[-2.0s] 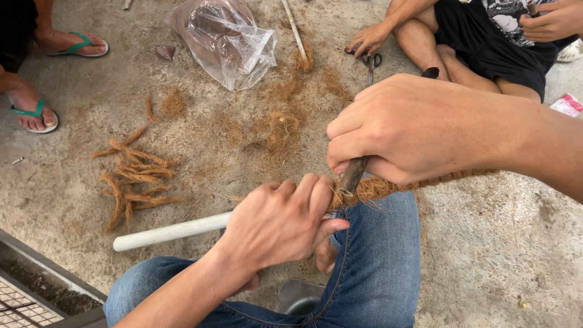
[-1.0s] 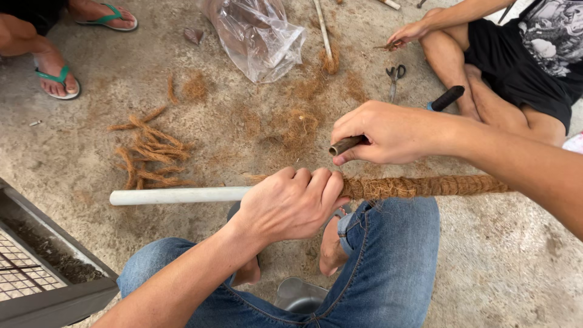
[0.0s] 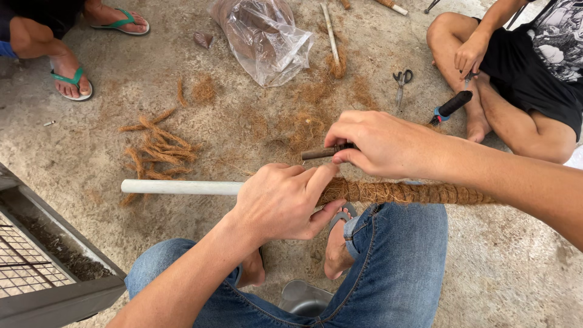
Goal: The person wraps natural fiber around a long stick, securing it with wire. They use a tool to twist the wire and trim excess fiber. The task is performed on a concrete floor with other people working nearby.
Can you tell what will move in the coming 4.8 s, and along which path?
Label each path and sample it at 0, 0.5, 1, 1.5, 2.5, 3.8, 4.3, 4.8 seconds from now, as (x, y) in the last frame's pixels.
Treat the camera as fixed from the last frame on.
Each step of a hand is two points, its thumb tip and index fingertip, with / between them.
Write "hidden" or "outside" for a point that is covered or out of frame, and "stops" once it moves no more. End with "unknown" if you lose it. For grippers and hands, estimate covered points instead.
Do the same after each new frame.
white pipe wrapped in coconut fiber: (366, 191) (367, 185) (352, 171) (395, 176) (397, 126) (303, 135) (250, 124) (347, 52)
dark bamboo spool of black wire: (339, 149) (341, 143) (335, 148) (362, 149) (380, 115) hidden hidden (351, 96)
left hand: (340, 202)/(331, 162) (335, 195)/(320, 181) (331, 183)/(316, 168) (352, 186)/(341, 172) (343, 154)/(348, 164) (276, 125)/(265, 118) (175, 87)/(170, 82) (311, 103)/(307, 90)
right hand: (336, 160)/(331, 145) (343, 153)/(335, 137) (334, 160)/(332, 144) (400, 168)/(378, 140) (378, 119)/(363, 125) (299, 131)/(298, 123) (257, 116)/(261, 114) (330, 83)/(330, 87)

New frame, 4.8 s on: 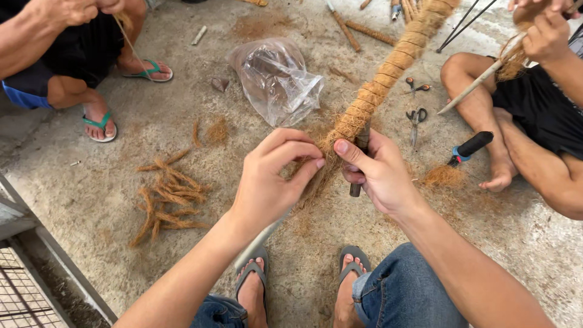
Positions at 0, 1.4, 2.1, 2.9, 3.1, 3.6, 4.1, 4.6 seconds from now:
white pipe wrapped in coconut fiber: (355, 117) (374, 143) (372, 158) (369, 154) (367, 153) (369, 146) (368, 139) (372, 132)
dark bamboo spool of black wire: (360, 155) (364, 175) (359, 177) (354, 179) stops
left hand: (320, 164)/(316, 153) (327, 174)/(323, 157) (327, 182)/(320, 160) (323, 169)/(319, 161) (324, 167)/(315, 152) (325, 167)/(325, 154) (330, 198)/(338, 182) (334, 180)/(323, 133)
right hand: (339, 143)/(339, 144) (354, 169)/(349, 146) (356, 183)/(351, 157) (353, 175)/(349, 151) (354, 174)/(351, 150) (351, 170)/(348, 146) (349, 163)/(345, 142) (350, 159)/(343, 138)

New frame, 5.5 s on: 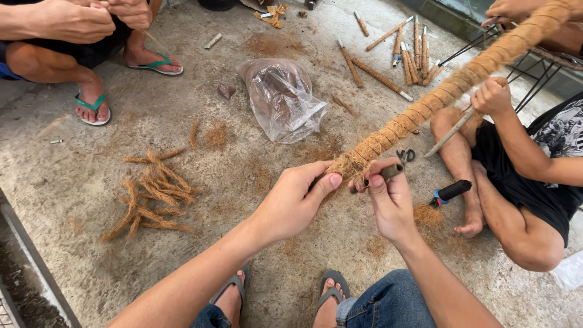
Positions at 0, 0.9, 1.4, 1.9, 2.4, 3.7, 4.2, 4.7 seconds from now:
white pipe wrapped in coconut fiber: (378, 143) (391, 172) (390, 195) (366, 153) (371, 168) (406, 213) (411, 206) (425, 239)
dark bamboo spool of black wire: (378, 177) (356, 212) (336, 191) (380, 215) (359, 238) (368, 188) (364, 180) (387, 197)
left hand: (339, 177)/(343, 169) (338, 204)/(333, 182) (334, 209)/(328, 203) (326, 177)/(314, 184) (333, 188)/(320, 191) (353, 228)/(357, 202) (356, 228)/(357, 204) (373, 254)/(376, 228)
right hand: (374, 178)/(371, 174) (358, 228)/(342, 207) (342, 211)/(328, 185) (373, 216)/(367, 205) (359, 245)/(347, 234) (354, 181)/(361, 176) (468, 256)/(456, 261) (394, 212)/(377, 206)

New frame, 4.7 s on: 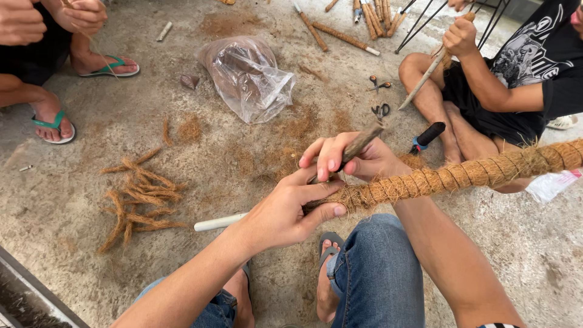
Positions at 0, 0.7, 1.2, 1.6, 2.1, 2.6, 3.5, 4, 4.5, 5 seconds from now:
white pipe wrapped in coconut fiber: (387, 190) (381, 158) (343, 109) (324, 98) (349, 126) (350, 153) (358, 162) (365, 147) (381, 153) (341, 109)
dark bamboo spool of black wire: (344, 157) (339, 136) (363, 162) (357, 164) (342, 197) (329, 137) (324, 133) (325, 139) (346, 147) (330, 153)
left hand: (342, 214)/(343, 190) (335, 191)/(350, 180) (317, 152)/(325, 139) (307, 141)/(303, 126) (318, 158)/(305, 140) (333, 172)/(312, 157) (334, 181)/(324, 162) (333, 175)/(318, 152) (333, 177)/(337, 168) (312, 150)/(322, 156)
right hand: (352, 170)/(336, 168) (333, 141)/(330, 145) (357, 142)/(344, 141) (338, 155)/(345, 146) (340, 202)/(331, 194) (327, 150)/(315, 134) (328, 143)/(319, 128) (434, 211)/(444, 185) (354, 161)/(332, 142) (343, 122)/(325, 119)

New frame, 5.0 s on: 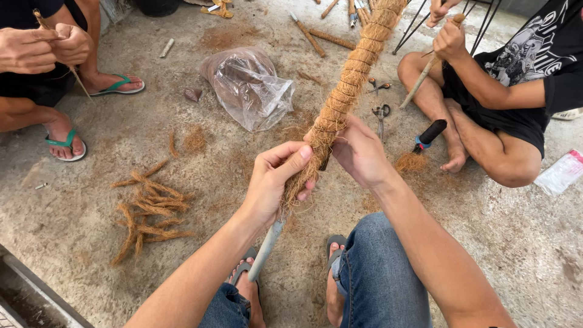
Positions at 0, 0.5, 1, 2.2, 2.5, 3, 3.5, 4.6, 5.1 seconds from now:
white pipe wrapped in coconut fiber: (335, 109) (318, 102) (328, 104) (367, 125) (366, 133) (367, 135) (368, 133) (378, 117) (365, 122)
dark bamboo spool of black wire: (328, 153) (338, 146) (344, 143) (371, 153) (369, 154) (376, 153) (375, 151) (371, 151) (365, 151)
left hand: (308, 150)/(319, 156) (299, 141)/(313, 154) (300, 141)/(302, 146) (300, 193)/(321, 177) (313, 186)/(316, 167) (331, 165)/(329, 156) (334, 161)/(329, 150) (335, 164)/(336, 136) (330, 155)/(329, 142)
right hand: (339, 122)/(321, 120) (332, 124)/(324, 139) (319, 145)/(316, 145) (357, 149)/(349, 141) (357, 156)/(351, 142) (356, 156)/(354, 139) (355, 156)/(350, 135) (358, 138)/(352, 135) (353, 154)/(349, 131)

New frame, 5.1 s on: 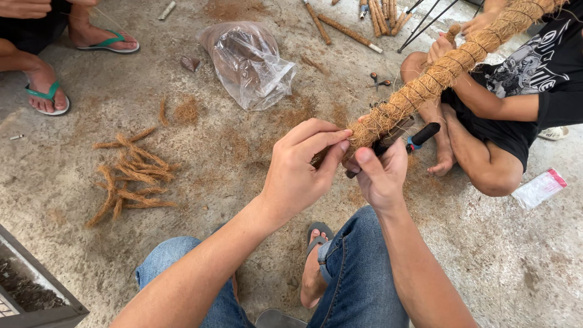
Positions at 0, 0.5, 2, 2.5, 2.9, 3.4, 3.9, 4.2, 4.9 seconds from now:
white pipe wrapped in coconut fiber: (387, 116) (383, 111) (364, 118) (363, 114) (370, 112) (373, 122) (374, 116) (354, 100) (369, 120)
dark bamboo spool of black wire: (381, 147) (378, 144) (382, 144) (379, 144) (375, 144) (370, 154) (380, 152) (385, 143) (380, 152)
left hand: (346, 146)/(348, 131) (343, 151)/(342, 115) (310, 178)/(333, 170) (339, 160)/(333, 155) (340, 152)/(331, 131) (336, 153)/(341, 127) (332, 154)/(347, 157) (330, 142)/(331, 149) (311, 135)/(342, 162)
right hand: (368, 148)/(366, 123) (354, 140)/(352, 131) (362, 132)/(363, 124) (358, 134)/(360, 121) (363, 135)/(363, 127) (350, 148)/(352, 138) (388, 127)/(378, 132) (378, 132)/(366, 127) (350, 151)/(364, 164)

